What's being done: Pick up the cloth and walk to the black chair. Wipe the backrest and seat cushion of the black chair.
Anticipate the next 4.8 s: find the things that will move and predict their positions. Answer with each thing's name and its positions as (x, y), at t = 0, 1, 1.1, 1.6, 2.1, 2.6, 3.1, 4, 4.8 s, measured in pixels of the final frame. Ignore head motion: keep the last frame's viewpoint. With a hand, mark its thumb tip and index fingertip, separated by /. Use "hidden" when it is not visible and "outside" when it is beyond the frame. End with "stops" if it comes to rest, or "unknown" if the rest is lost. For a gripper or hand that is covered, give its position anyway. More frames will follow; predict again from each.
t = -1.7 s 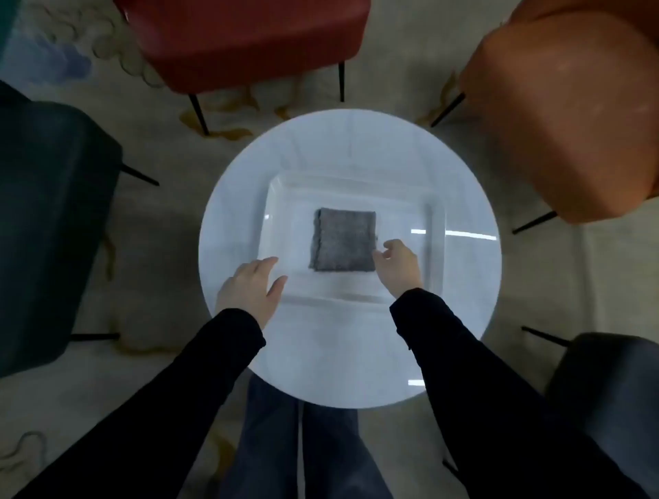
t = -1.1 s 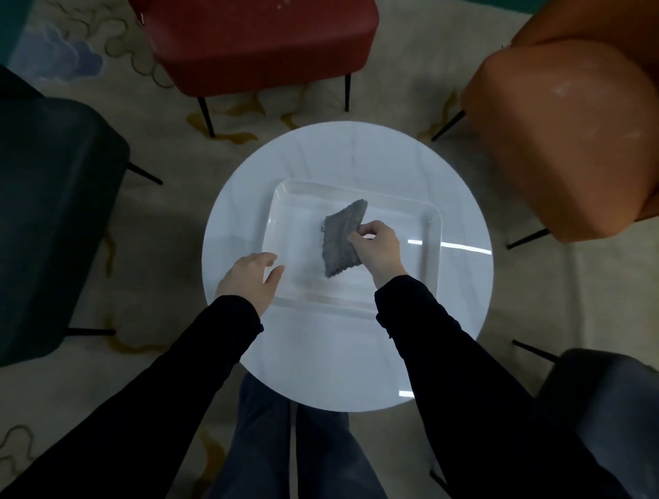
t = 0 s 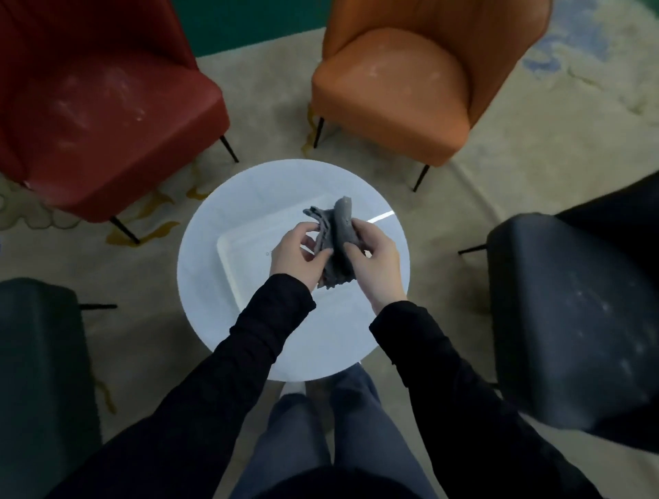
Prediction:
gray cloth: (336, 242) (630, 466) outside outside outside outside outside outside outside
left hand: (328, 248)/(323, 229) (630, 406)/(625, 420) outside outside/(642, 358) (636, 254)/(623, 256) outside outside outside outside
right hand: (350, 247)/(341, 225) (642, 461)/(640, 445) outside outside outside outside outside outside outside

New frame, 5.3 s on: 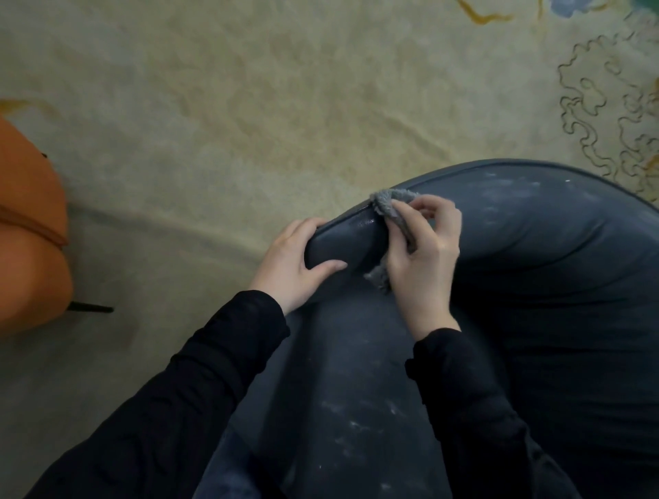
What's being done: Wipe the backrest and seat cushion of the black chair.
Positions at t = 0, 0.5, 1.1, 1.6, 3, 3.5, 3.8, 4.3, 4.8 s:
gray cloth: (393, 221) (374, 233) (377, 235) (430, 230) (495, 197) (485, 190) (501, 190) (476, 221) (477, 214)
left hand: (343, 262)/(331, 225) (344, 259)/(332, 222) (344, 260)/(332, 224) (347, 259)/(332, 215) (442, 213)/(428, 171) (440, 212)/(426, 171) (440, 212)/(426, 171) (440, 213)/(429, 172) (448, 207)/(429, 173)
right hand: (399, 216)/(398, 202) (363, 224)/(374, 210) (379, 229)/(382, 217) (430, 225)/(437, 211) (500, 183)/(504, 175) (498, 172)/(491, 169) (511, 180)/(511, 174) (482, 220)/(488, 210) (484, 212)/(488, 201)

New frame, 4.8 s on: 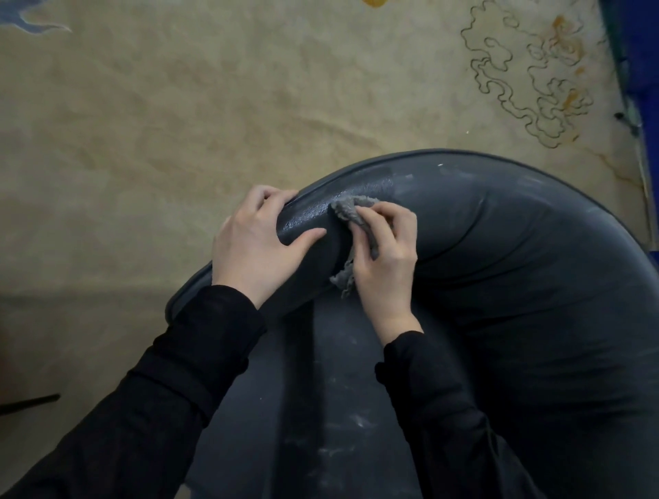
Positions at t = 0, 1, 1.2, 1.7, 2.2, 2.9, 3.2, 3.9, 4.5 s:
gray cloth: (355, 225) (402, 184) (461, 183) (478, 180) (491, 214) (442, 250) (478, 216) (477, 228) (493, 188)
left hand: (321, 227)/(297, 194) (369, 210)/(347, 167) (368, 210)/(346, 167) (369, 210)/(347, 165) (376, 191)/(348, 150) (413, 192)/(386, 151) (412, 191)/(385, 150) (414, 191)/(386, 150) (461, 196)/(426, 143)
right hand: (361, 221)/(362, 208) (409, 168)/(407, 160) (470, 169)/(469, 160) (491, 165)/(486, 158) (499, 212)/(502, 204) (451, 250)/(454, 241) (487, 213)/(491, 205) (482, 226)/(485, 218) (505, 180)/(506, 171)

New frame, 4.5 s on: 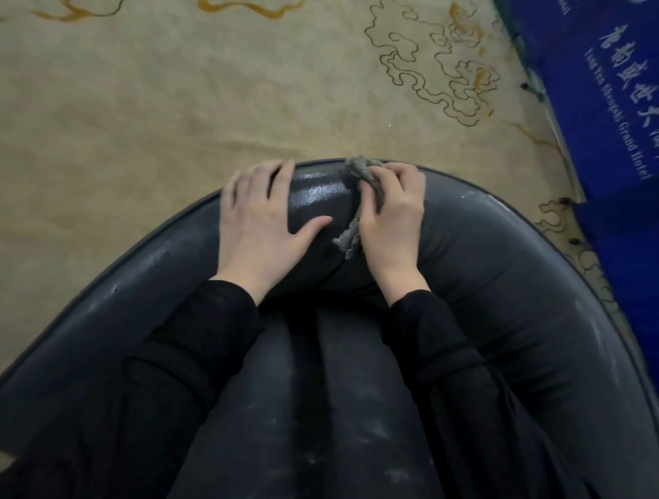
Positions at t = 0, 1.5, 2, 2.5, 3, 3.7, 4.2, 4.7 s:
gray cloth: (361, 193) (361, 185) (442, 200) (467, 205) (441, 221) (406, 240) (417, 270) (451, 251)
left hand: (325, 210)/(281, 161) (333, 213)/(296, 161) (333, 215)/(297, 161) (392, 212)/(382, 157) (388, 213)/(378, 164) (387, 212)/(378, 163) (386, 211)/(377, 162) (438, 218)/(427, 171)
right hand: (369, 184)/(370, 174) (368, 153)/(364, 153) (456, 188)/(454, 182) (485, 187)/(477, 179) (455, 221)/(453, 209) (415, 239)/(417, 229) (428, 269)/(428, 260) (466, 250)/(466, 239)

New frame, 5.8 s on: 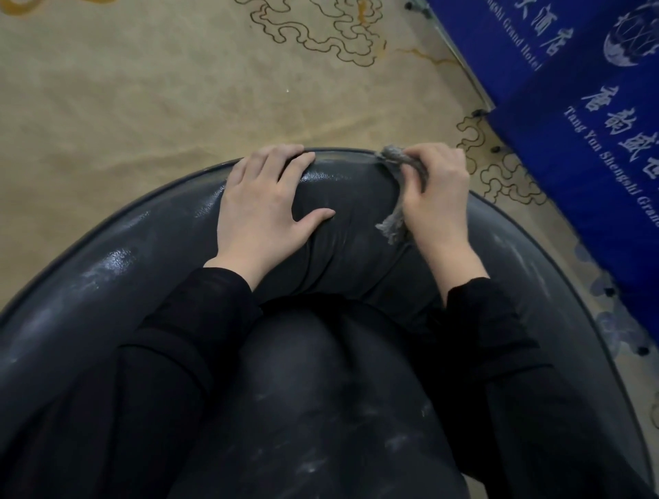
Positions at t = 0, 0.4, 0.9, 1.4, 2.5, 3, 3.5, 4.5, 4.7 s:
gray cloth: (401, 183) (401, 176) (404, 177) (403, 178) (382, 172) (447, 186) (454, 203) (419, 253) (412, 252)
left hand: (329, 205)/(305, 152) (328, 205)/(304, 153) (329, 206)/(303, 154) (328, 204)/(303, 152) (328, 204)/(304, 151) (370, 204)/(341, 149) (406, 218)/(391, 164) (402, 216)/(391, 164) (400, 216)/(392, 163)
right hand: (411, 165)/(404, 158) (401, 143)/(395, 139) (404, 144)/(396, 142) (385, 152)/(395, 145) (384, 140)/(384, 140) (450, 157)/(449, 156) (465, 180)/(460, 175) (424, 245)/(424, 233) (419, 247)/(419, 235)

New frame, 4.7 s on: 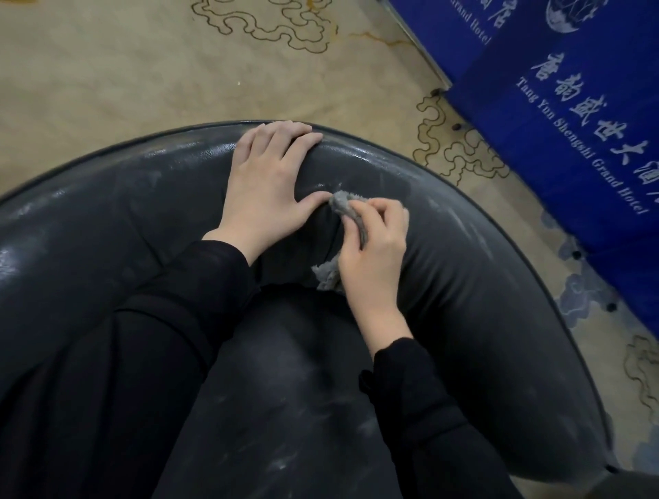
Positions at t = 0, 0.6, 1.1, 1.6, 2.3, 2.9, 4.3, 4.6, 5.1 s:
gray cloth: (345, 226) (397, 213) (447, 210) (404, 228) (413, 187) (446, 211) (489, 292) (496, 267) (476, 234)
left hand: (328, 189)/(313, 134) (330, 190)/(312, 132) (392, 210)/(377, 152) (388, 207)/(377, 152) (390, 208)/(376, 153) (390, 207)/(376, 153) (452, 245)/(441, 187) (461, 255)/(447, 195) (459, 255)/(447, 196)
right hand: (351, 220)/(350, 207) (401, 201)/(404, 191) (454, 195)/(455, 187) (412, 214)/(412, 206) (420, 160)/(416, 156) (456, 189)/(451, 184) (499, 280)/(500, 269) (505, 250)/(503, 244) (492, 202)/(485, 197)

